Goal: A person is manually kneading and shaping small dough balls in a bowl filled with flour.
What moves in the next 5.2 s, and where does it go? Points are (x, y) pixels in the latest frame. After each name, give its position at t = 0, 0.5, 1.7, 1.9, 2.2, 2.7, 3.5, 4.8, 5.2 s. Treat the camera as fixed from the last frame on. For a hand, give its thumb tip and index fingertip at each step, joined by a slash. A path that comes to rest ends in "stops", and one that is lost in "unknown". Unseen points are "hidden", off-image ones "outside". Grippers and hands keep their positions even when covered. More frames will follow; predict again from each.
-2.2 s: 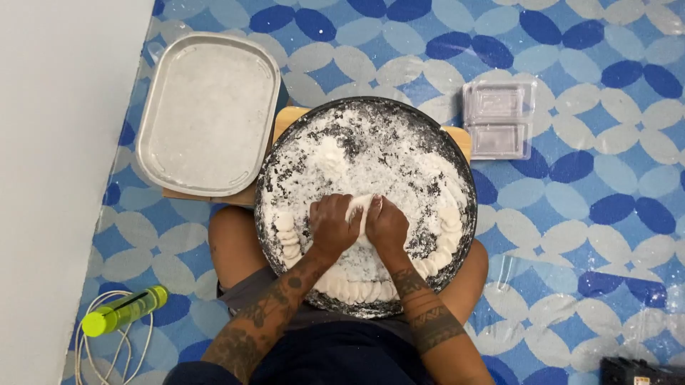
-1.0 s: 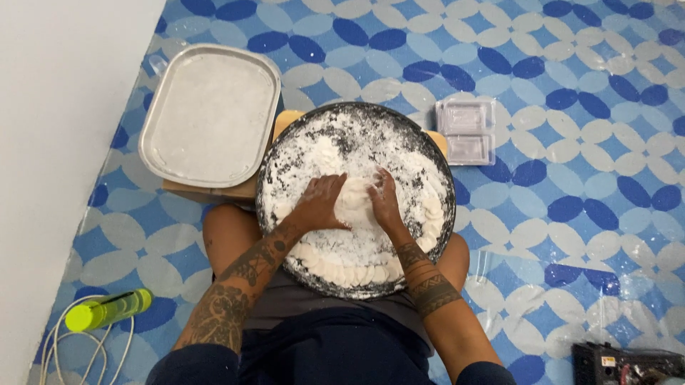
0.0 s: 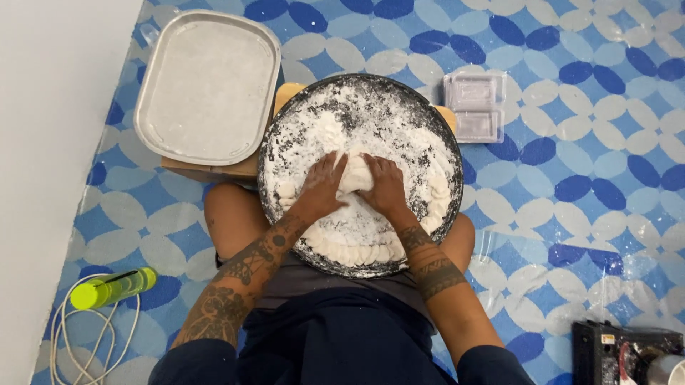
large lump of white dough: (355, 174) (363, 168) (365, 176) (364, 175) (364, 177) (362, 184) (363, 171) (369, 167) (370, 166)
left hand: (347, 207)/(347, 156) (353, 182)/(352, 152) (356, 197)/(355, 164) (355, 195)/(347, 176) (354, 202)/(345, 187) (361, 219)/(344, 203) (358, 186)/(346, 171) (353, 190)/(341, 186) (361, 209)/(338, 204)
right hand: (355, 194)/(365, 156) (374, 181)/(381, 156) (362, 201)/(361, 156) (365, 186)/(359, 158) (369, 183)/(361, 161) (368, 176)/(365, 162) (363, 183)/(372, 155) (356, 177)/(352, 155) (363, 172)/(356, 158)

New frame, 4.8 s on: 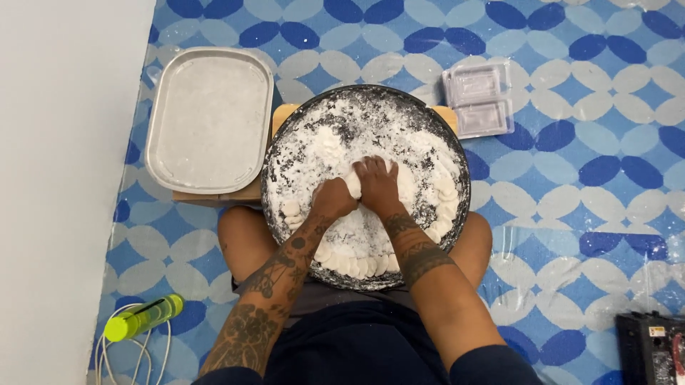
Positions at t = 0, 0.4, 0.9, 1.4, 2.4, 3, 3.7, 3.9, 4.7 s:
large lump of white dough: (369, 179) (369, 178) (374, 179) (374, 175) (384, 145) (394, 133) (388, 130) stops
smaller ball of white dough: hidden hidden hidden (302, 196) (363, 194) (361, 196) (352, 207) (361, 205) (357, 200)
left hand: (358, 203)/(345, 200) (365, 222)/(344, 218) (343, 233)/(323, 222) (311, 197)/(292, 183) (369, 215)/(357, 194) (367, 211)/(354, 192) (351, 187)/(355, 187) (353, 194)/(352, 191) (359, 214)/(341, 181)
right hand: (361, 188)/(355, 167) (367, 183)/(359, 169) (360, 183)/(359, 165) (356, 195)/(366, 152) (398, 146)/(415, 131) (397, 160)/(422, 135) (349, 224)/(354, 187) (356, 223)/(364, 187) (362, 202)/(365, 191)

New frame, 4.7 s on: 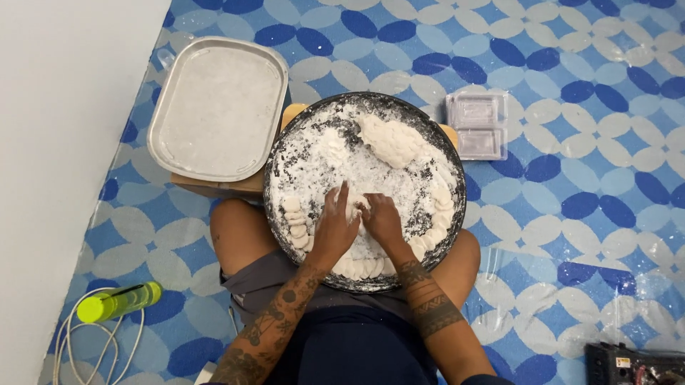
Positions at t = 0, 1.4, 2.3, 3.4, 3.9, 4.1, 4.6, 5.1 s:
smaller ball of white dough: (355, 204) (351, 212) (356, 196) (363, 189) (364, 194) (365, 187) stops
left hand: (359, 217)/(345, 183) (358, 230)/(350, 202) (349, 207)/(348, 196) (352, 197)/(353, 186) (353, 200)/(355, 186) (355, 198)/(357, 183) stops
right hand: (358, 208)/(363, 198) (357, 220)/(362, 198) (355, 220)/(368, 193) (370, 196)/(377, 182) (368, 211)/(371, 186) (370, 211)/(372, 183) (370, 206)/(376, 184) (366, 205)/(377, 183)

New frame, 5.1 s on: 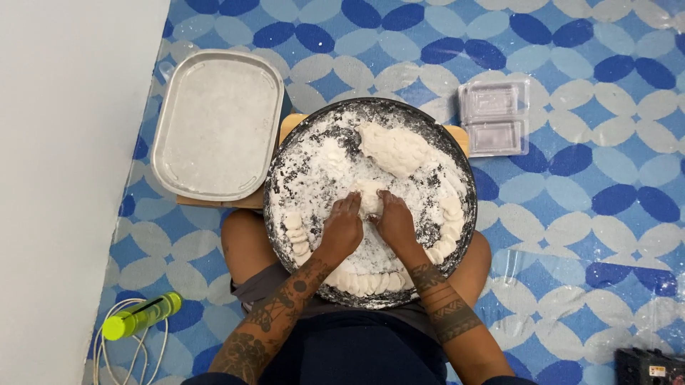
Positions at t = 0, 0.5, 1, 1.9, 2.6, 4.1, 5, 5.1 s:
smaller ball of white dough: (369, 198) (361, 203) (439, 178) (427, 176) (367, 221) (415, 189) (360, 225) (361, 223)
left hand: (357, 216)/(360, 195) (350, 225)/(344, 196) (346, 211)/(347, 199) (358, 219)/(353, 206) (344, 217)/(347, 206) (354, 229)/(352, 203) (353, 240)/(352, 216) (353, 234)/(353, 216)
right hand: (370, 220)/(381, 196) (356, 216)/(372, 197) (423, 188)/(454, 175) (406, 191)/(425, 189) (384, 210)/(375, 224) (405, 199)/(418, 192) (359, 248)/(368, 215) (360, 240)/(370, 215)

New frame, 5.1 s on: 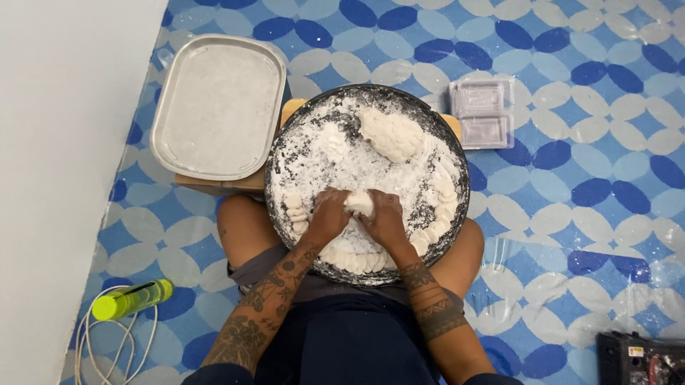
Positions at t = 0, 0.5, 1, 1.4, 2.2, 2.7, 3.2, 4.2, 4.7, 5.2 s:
smaller ball of white dough: (360, 202) (371, 184) (367, 206) (374, 211) (374, 208) (368, 209) (369, 206) stops
left hand: (351, 213)/(351, 196) (363, 196)/(354, 181) (352, 183)/(360, 198) (358, 201)/(364, 206) (349, 187)/(330, 167) (343, 188)/(358, 200) (343, 191)/(359, 210) (349, 181)/(358, 204) (337, 187)/(351, 212) (338, 198)/(364, 200)
right hand: (358, 218)/(368, 194) (378, 178)/(396, 171) (386, 191)/(377, 210) (400, 183)/(389, 205) (368, 194)/(370, 207) (386, 193)/(373, 200) (393, 181)/(382, 203) (387, 191)/(374, 205) (414, 186)/(379, 172) (383, 202)/(387, 191)

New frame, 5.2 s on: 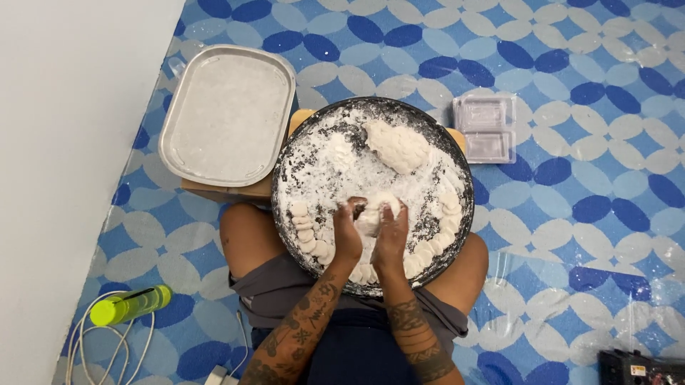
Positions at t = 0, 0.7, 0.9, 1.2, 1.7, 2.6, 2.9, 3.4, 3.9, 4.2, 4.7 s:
smaller ball of white dough: (377, 212) (400, 200) (414, 185) (399, 185) (394, 182) (357, 208) (358, 209) (375, 215) (374, 213) (378, 200) (384, 193)
left hand: (347, 206)/(373, 209) (370, 207)/(352, 193) (358, 206)/(340, 191) (354, 213)/(344, 196) (354, 220)/(344, 198) (357, 222)/(346, 196) (358, 220)/(346, 195) (373, 238)/(374, 206) (372, 230)/(371, 215) (370, 212)/(371, 194) (382, 209)/(378, 181)
right hand: (390, 211)/(394, 201) (399, 202)/(413, 198) (397, 200)/(415, 186) (391, 195)/(416, 179) (378, 198)/(405, 170) (358, 204)/(367, 192) (362, 216)/(371, 200) (368, 220)/(377, 205) (366, 215)/(377, 202) (368, 210)/(379, 191) (388, 203)/(390, 181)

